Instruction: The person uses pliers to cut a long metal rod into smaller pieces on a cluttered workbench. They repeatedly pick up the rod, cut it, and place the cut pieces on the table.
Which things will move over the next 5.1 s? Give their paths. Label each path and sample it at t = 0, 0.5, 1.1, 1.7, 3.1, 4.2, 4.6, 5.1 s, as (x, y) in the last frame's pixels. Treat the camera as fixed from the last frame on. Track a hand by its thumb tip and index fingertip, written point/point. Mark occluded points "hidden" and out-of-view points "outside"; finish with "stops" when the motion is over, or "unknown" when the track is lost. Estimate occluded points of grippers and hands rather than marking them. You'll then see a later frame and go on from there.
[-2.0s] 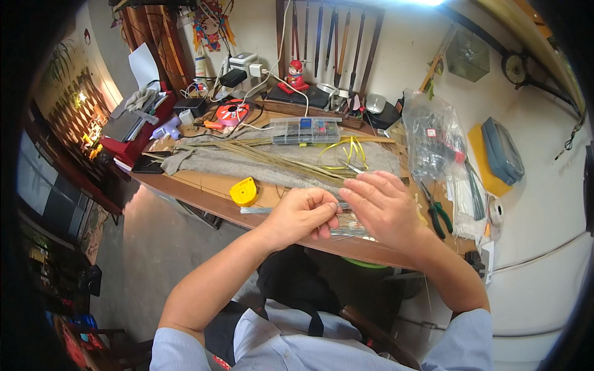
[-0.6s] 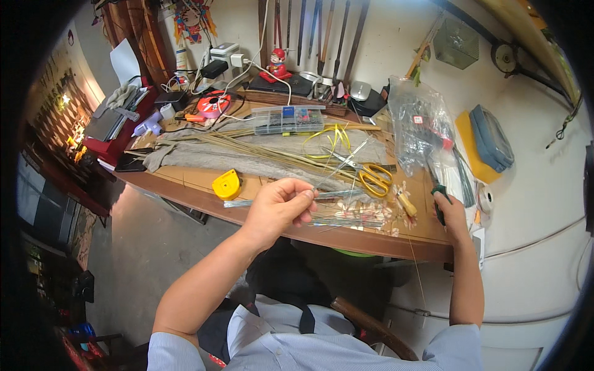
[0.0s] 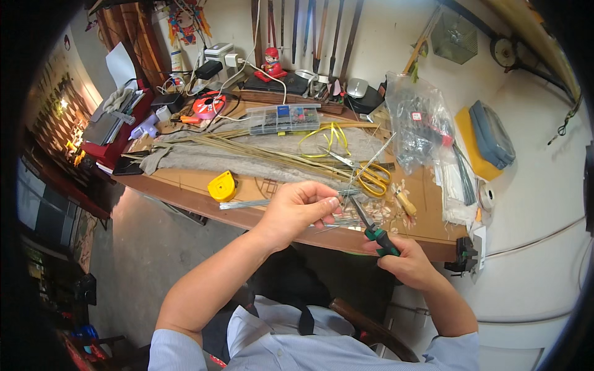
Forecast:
green-handled pliers: (373, 231) (374, 233) (370, 237) (371, 238) (377, 239) (395, 238) (437, 223) (434, 227)
small bunch of thin metal rods: (351, 189) (350, 195) (354, 199) (354, 198) (355, 200) (374, 201) (364, 206) (314, 272)
left hand: (333, 202)/(337, 199) (344, 209)/(342, 205) (342, 207)/(343, 207) (344, 207)/(342, 208) (345, 204)/(345, 207) (361, 204)/(362, 209) (351, 213)/(354, 217) (297, 284)/(300, 286)
right hand: (382, 262)/(367, 248) (383, 261)/(368, 250) (379, 265)/(366, 256) (377, 263)/(367, 255) (382, 264)/(375, 261) (402, 264)/(396, 259) (434, 237)/(438, 232) (346, 276)/(344, 267)

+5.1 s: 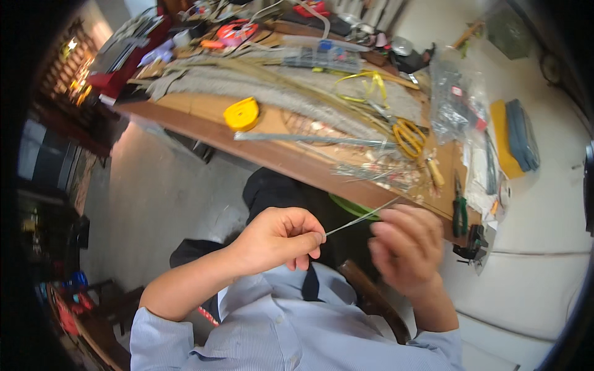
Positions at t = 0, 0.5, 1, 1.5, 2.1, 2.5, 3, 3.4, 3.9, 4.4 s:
green-handled pliers: (459, 204) (459, 204) (459, 204) (459, 204) (460, 202) (463, 206) (366, 208) (368, 201) (375, 204) (375, 212)
small bunch of thin metal rods: (342, 227) (266, 262) (268, 266) (272, 265) (311, 218) (336, 184) (355, 158) (362, 174) (368, 181) (373, 188)
left hand: (320, 238)/(321, 241) (258, 268)/(264, 271) (261, 270)/(267, 273) (266, 271)/(270, 271) (289, 231)/(293, 232) (315, 200)/(320, 204) (338, 169)/(337, 174) (349, 188)/(344, 190) unknown
right hand: (377, 238)/(381, 228) (281, 261)/(274, 257) (277, 267)/(271, 262) (280, 270)/(277, 264) (454, 209)/(464, 216) (463, 208)/(455, 204) (376, 248)/(358, 227) (371, 238)/(359, 220) (375, 236)/(365, 219) (368, 230)/(369, 218)

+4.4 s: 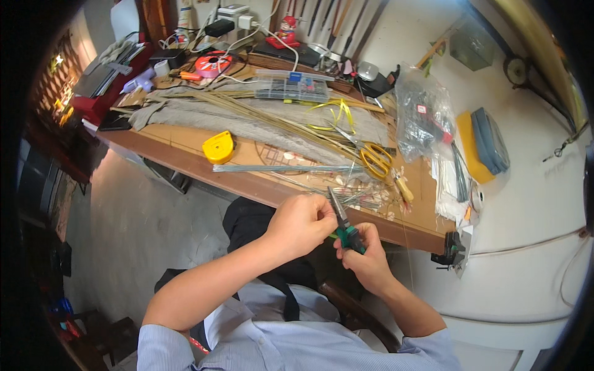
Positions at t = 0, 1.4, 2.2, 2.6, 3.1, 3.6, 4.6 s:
small bunch of thin metal rods: (342, 209) (336, 213) (339, 214) (335, 217) (336, 215) (309, 221) (346, 174)
left hand: (332, 218)/(325, 222) (328, 220)/(324, 224) (330, 219)/(325, 223) (329, 220)/(324, 224) (330, 220)/(323, 224) (328, 225)/(319, 222) (347, 188)/(342, 186)
right hand: (342, 249)/(341, 237) (327, 245)/(328, 244) (338, 251)/(331, 243) (335, 252)/(331, 243) (327, 247)/(330, 247) (325, 249)/(327, 256) (327, 250)/(333, 249)

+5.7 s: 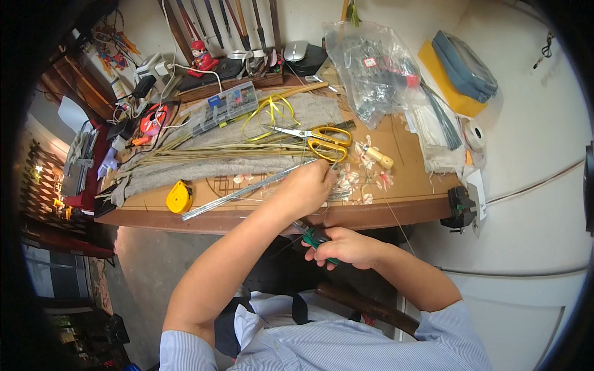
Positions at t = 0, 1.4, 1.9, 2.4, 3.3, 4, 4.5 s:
green-handled pliers: (315, 237) (404, 181) stops
small bunch of thin metal rods: (316, 176) (246, 226) (261, 246) (276, 285) (245, 271) (281, 210) (301, 158)
yellow ribbon: (272, 115) (272, 115) (272, 115) (272, 115) (272, 115) (324, 106) (330, 106)
left hand: (335, 171)/(323, 176) (246, 194)/(262, 203) (258, 218)/(276, 238) (281, 283)/(283, 303) (247, 258)/(255, 280) (274, 186)/(297, 194) (296, 136)/(322, 134)
right hand: (311, 254)/(306, 252) (377, 197)/(385, 172) (399, 136)/(391, 139) (352, 147)/(323, 130) (323, 120)/(315, 116) (371, 103)/(372, 97) (321, 150)/(315, 161)

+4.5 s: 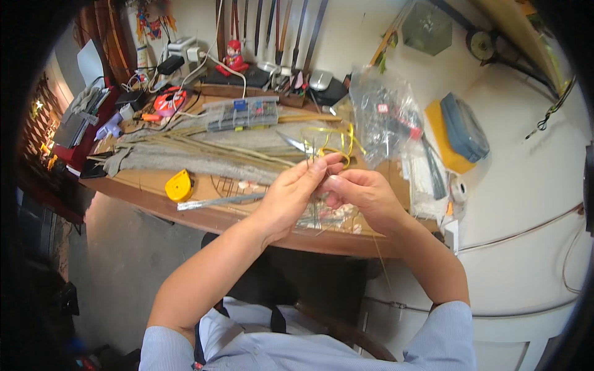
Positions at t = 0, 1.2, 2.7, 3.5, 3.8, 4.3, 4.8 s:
small bunch of thin metal rods: (314, 181) (262, 211) hidden hidden hidden hidden hidden
left hand: (317, 160)/(336, 164) (274, 204)/(270, 223) unknown
right hand: (334, 178)/(324, 186) (337, 227)/(334, 208) (326, 235)/(328, 230) (376, 152)/(373, 146) (376, 166)/(374, 158) (336, 219)/(343, 203) (338, 228)/(344, 223)

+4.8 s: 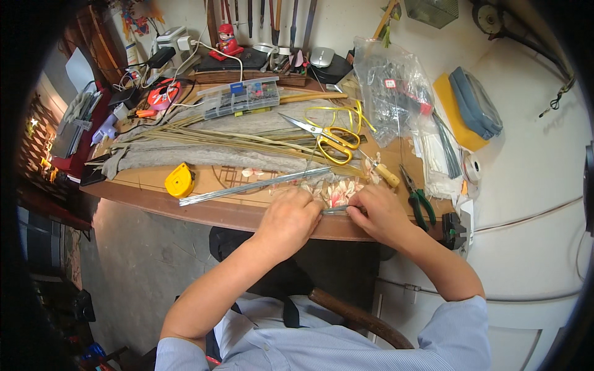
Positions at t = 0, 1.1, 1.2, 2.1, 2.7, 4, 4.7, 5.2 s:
pile of short cut metal rods: (330, 210) (313, 217) (313, 218) (323, 216) (324, 218) (315, 218) (326, 215) (310, 218)
left hand: (317, 217)/(319, 206) (286, 226)/(282, 206) (285, 225)/(280, 204) (307, 218)/(308, 212) (309, 220)/(306, 214) (292, 216)/(293, 207) (308, 224)/(317, 211) (251, 195)/(260, 176)
right hand: (349, 211)/(356, 205) (364, 200)/(364, 185) (372, 196)/(371, 183) (393, 188)/(400, 187) (438, 192)/(440, 191) (455, 169)/(455, 177) (495, 143)/(501, 137) (392, 187)/(378, 181)

